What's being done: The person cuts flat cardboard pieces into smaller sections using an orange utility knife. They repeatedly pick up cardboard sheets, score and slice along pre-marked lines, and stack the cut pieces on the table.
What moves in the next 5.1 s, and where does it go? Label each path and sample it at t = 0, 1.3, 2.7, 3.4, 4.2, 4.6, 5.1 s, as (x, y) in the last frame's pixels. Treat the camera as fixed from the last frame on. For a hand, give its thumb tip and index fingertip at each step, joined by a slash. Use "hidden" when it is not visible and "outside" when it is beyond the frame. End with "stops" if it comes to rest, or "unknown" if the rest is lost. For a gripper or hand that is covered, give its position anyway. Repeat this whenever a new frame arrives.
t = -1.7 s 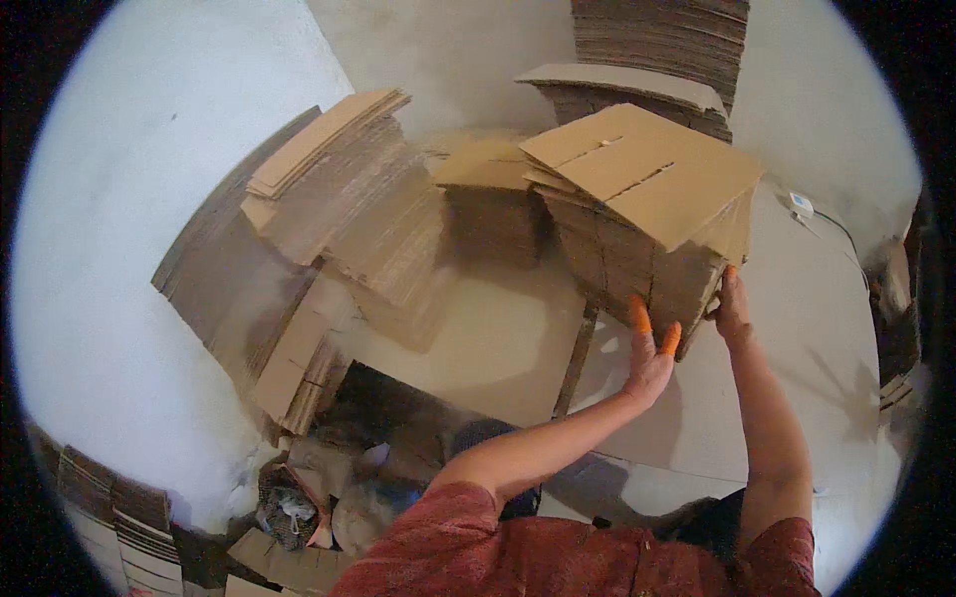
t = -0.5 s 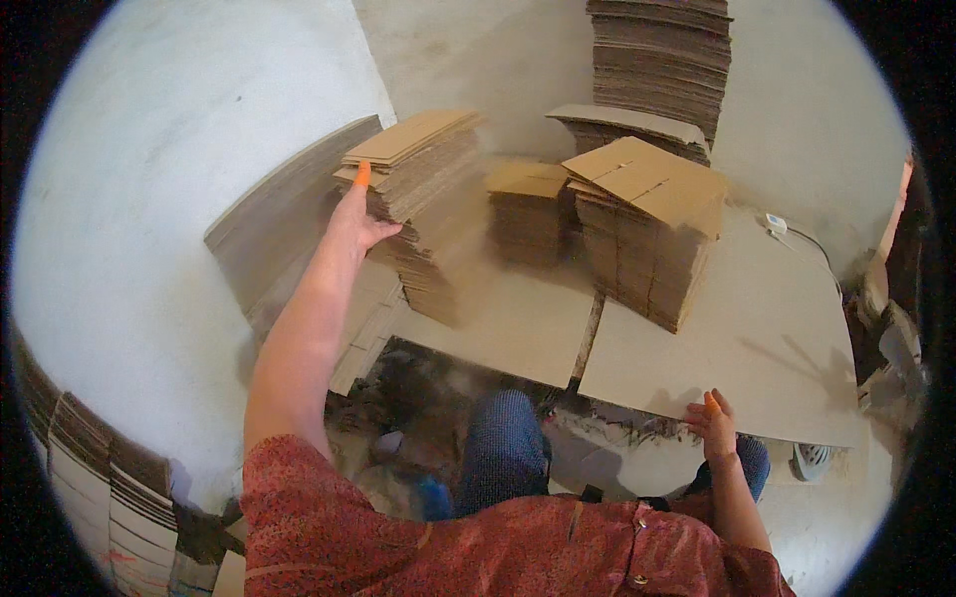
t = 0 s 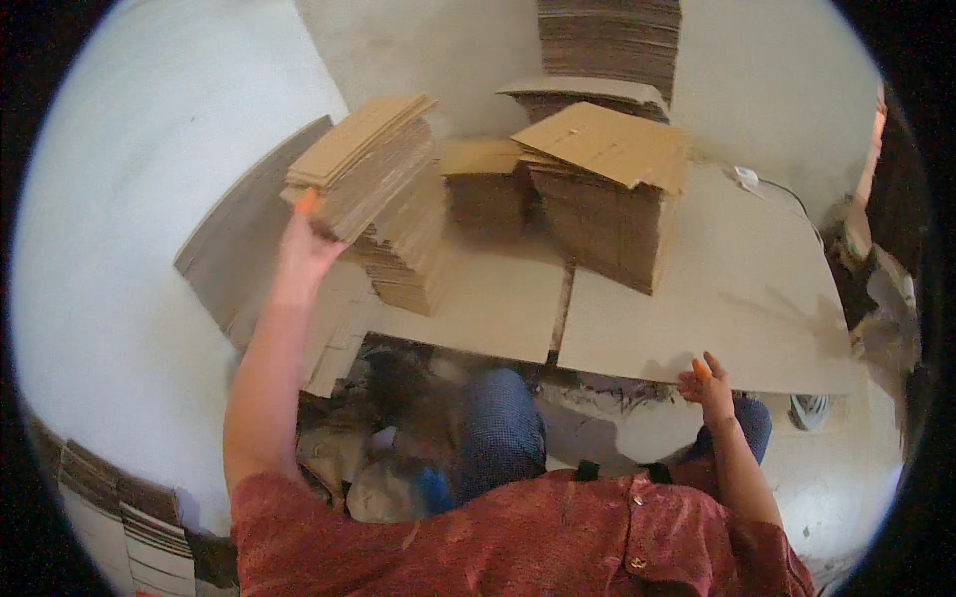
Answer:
bundle of small slotted cardboard pieces: (363, 161) (533, 294) (518, 297) (710, 335) (742, 310) stops
left hand: (313, 189)/(326, 190) (613, 182)/(614, 143) (463, 318)/(462, 323) (644, 323)/(641, 323) (695, 268)/(666, 264) (702, 298)/(685, 295) (702, 301)/(687, 305)
right hand: (698, 362)/(705, 352) (696, 374)/(689, 375) (571, 276)/(556, 297) (744, 376)/(722, 374) (737, 339)/(727, 343) (773, 386)/(772, 391) (782, 320)/(783, 322)

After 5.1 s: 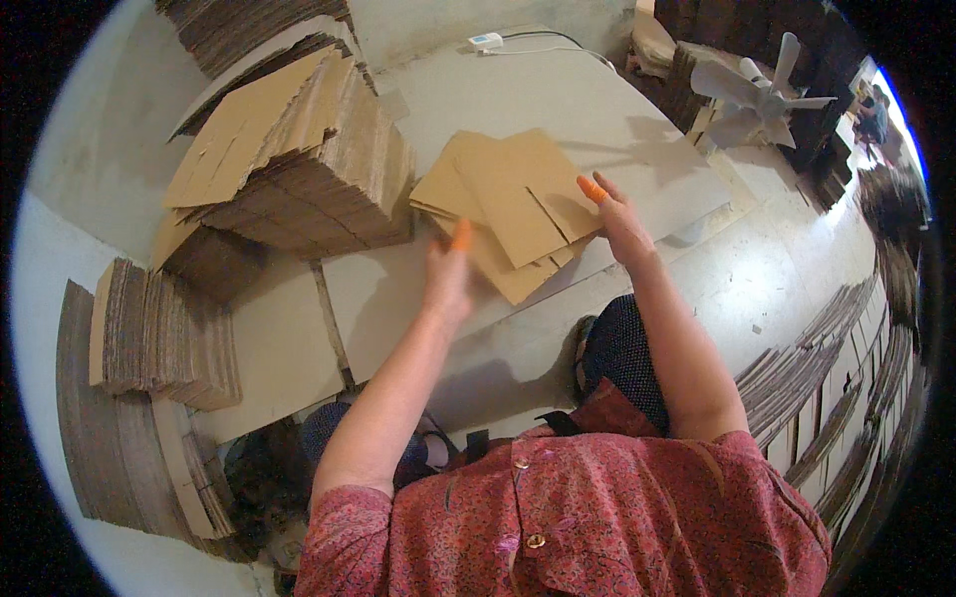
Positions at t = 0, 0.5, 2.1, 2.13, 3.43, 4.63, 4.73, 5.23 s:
bundle of small slotted cardboard pieces: (505, 212) (491, 223) (260, 336) stops
large cardboard sheet with two slots: (243, 134) (243, 134) (243, 134) (243, 134) (497, 279) (535, 255) (539, 255) (618, 166)
small cardboard piece with one slot: hidden hidden hidden hidden (236, 350) (257, 312) (253, 311) (398, 277)
left hand: (465, 220)/(457, 228) (459, 214)/(472, 222) (255, 250)/(191, 219) (251, 236)/(198, 202) (378, 376)/(353, 332) (266, 354)/(264, 327) (252, 348)/(251, 323) (361, 315)/(359, 297)
right hand: (585, 181)/(592, 175) (555, 216)/(553, 206) (455, 330)/(448, 327) (461, 333)/(454, 331) (572, 300)/(566, 279) (576, 304)/(575, 288) (576, 303)/(575, 285) (662, 275)/(665, 253)

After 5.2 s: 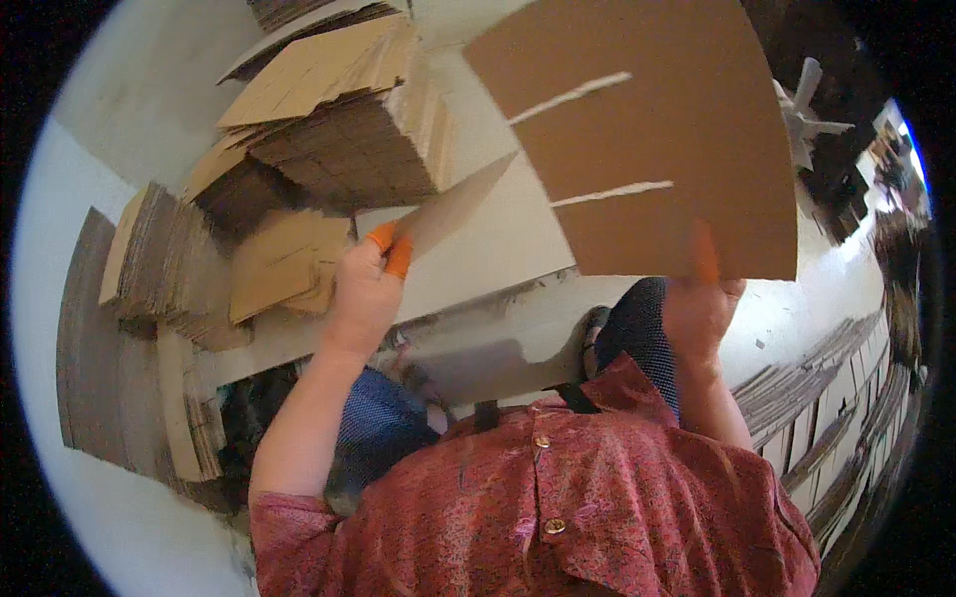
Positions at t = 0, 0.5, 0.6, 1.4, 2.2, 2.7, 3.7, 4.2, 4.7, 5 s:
large cardboard sheet with two slots: (650, 142) (615, 129) (615, 128) (603, 131) (528, 168) (519, 171) (513, 187) (503, 200) (528, 189) (557, 182)
small cardboard piece with one slot: (448, 209) (503, 228) (508, 223) (518, 225) (521, 239) (514, 241) (526, 233) (528, 229) (544, 225) (572, 209)
small cardboard piece with one slot: (278, 266) (278, 266) (278, 266) (278, 266) (278, 266) (278, 266) (278, 266) (270, 252) (296, 230) (351, 217)
left hand: (404, 244)/(404, 228) (479, 252)/(480, 240) (480, 254)/(481, 241) (480, 260)/(483, 242) (493, 264)/(498, 247) (492, 264)/(495, 243) (281, 310)/(267, 273) (282, 283)/(273, 280) (288, 286)/(281, 292) (351, 265)/(349, 271)
right hand: (682, 236)/(685, 219) (651, 207)/(657, 186) (649, 205)/(657, 178) (649, 202)/(658, 169) (585, 231)/(582, 227) (572, 239)/(571, 223) (561, 215)/(573, 151) (579, 220)/(564, 192) (606, 201)/(607, 208) (636, 194)/(635, 197)

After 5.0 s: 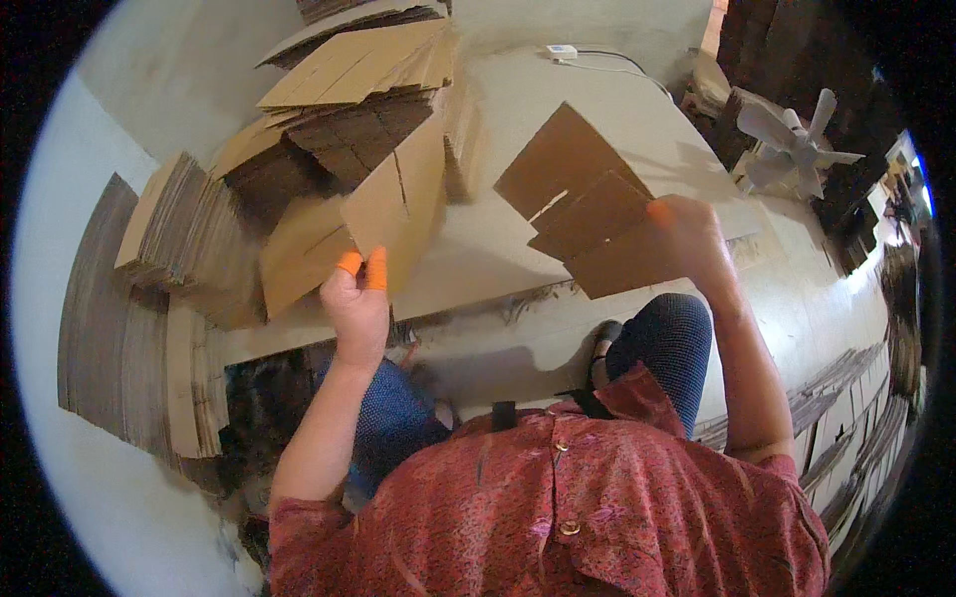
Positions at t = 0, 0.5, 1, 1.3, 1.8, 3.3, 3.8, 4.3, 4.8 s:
large cardboard sheet with two slots: (583, 191) (626, 162) (595, 188) (592, 171) (563, 201) (573, 205) (579, 219) (586, 219) (573, 240)
small cardboard piece with one slot: (595, 218) (641, 214) (617, 237) (616, 212) (592, 241) (586, 229) (597, 239) hidden hidden
small cardboard piece with one slot: (397, 201) (509, 225) (546, 240) (532, 223) (540, 224) (531, 181) (534, 189) (547, 181) (536, 188)
left hand: (383, 253)/(380, 258) (486, 255)/(484, 244) (514, 267)/(516, 253) (508, 259)/(509, 251) (522, 255)/(523, 244) (531, 235)/(508, 198) (502, 198)/(507, 191) (512, 190)/(507, 168) (498, 189)/(503, 189)
right hand: (655, 207)/(653, 211) (730, 230)/(721, 225) (675, 226)/(678, 234) (678, 212)/(677, 211) (629, 218)/(632, 220) (634, 241)/(639, 218) (652, 235)/(653, 205) (641, 244)/(632, 229) (635, 246)/(628, 212)

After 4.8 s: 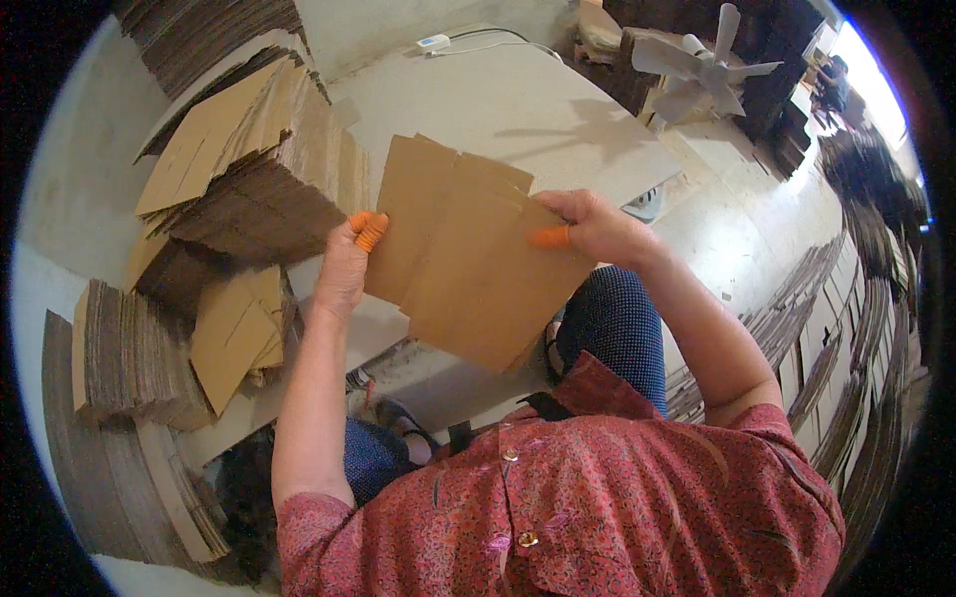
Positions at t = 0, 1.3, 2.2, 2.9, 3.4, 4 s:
large cardboard sheet with two slots: (475, 251) (500, 201) (477, 192) (488, 186) (447, 228) (473, 229)
left hand: (382, 221)/(389, 218) (491, 300)/(479, 255) (410, 223)/(404, 206) (419, 280)/(386, 260) (404, 214)/(375, 181) (430, 216)/(417, 184)
right hand: (541, 241)/(525, 204) (553, 225)/(547, 219) (613, 161)/(596, 136) (546, 192)/(533, 160) (499, 211)/(478, 183) (508, 210)/(488, 160)

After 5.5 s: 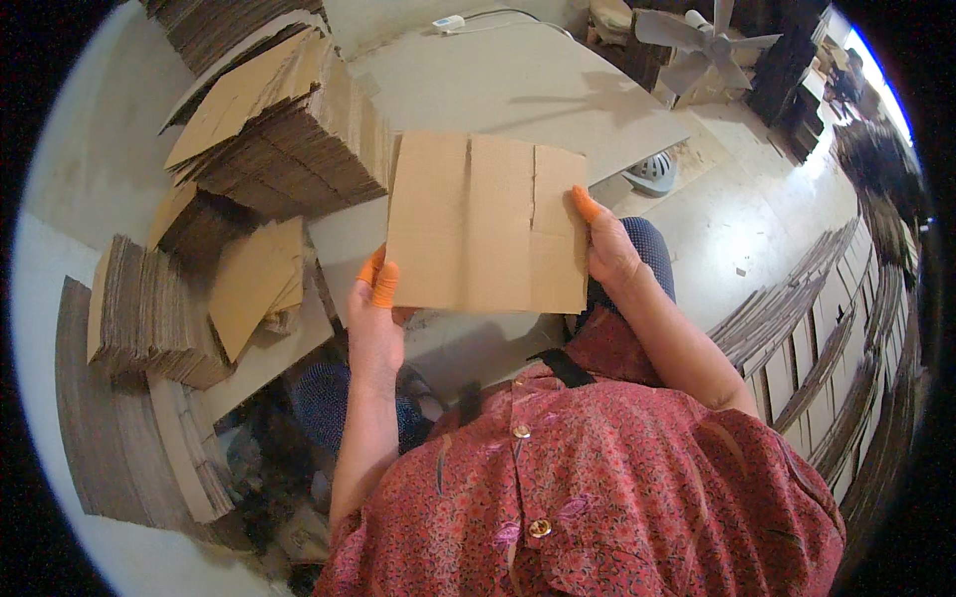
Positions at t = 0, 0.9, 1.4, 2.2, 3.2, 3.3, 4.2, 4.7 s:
large cardboard sheet with two slots: (487, 224) (500, 230) (492, 224) (487, 227) (469, 206) (468, 185) (456, 204) (487, 172)
left hand: (395, 262)/(401, 249) (403, 273)/(414, 270) (415, 273)/(395, 257) (393, 271)/(377, 258) (414, 272)/(421, 255) (413, 272)/(422, 257) (420, 252)/(383, 221) (496, 241)/(461, 184)
right hand: (577, 189)/(551, 193) (589, 184)/(553, 192) (577, 184)/(552, 189) (563, 206)/(549, 200) (550, 235)/(538, 218) (550, 228)/(538, 211) (535, 243)/(528, 225) (546, 218)/(543, 205)

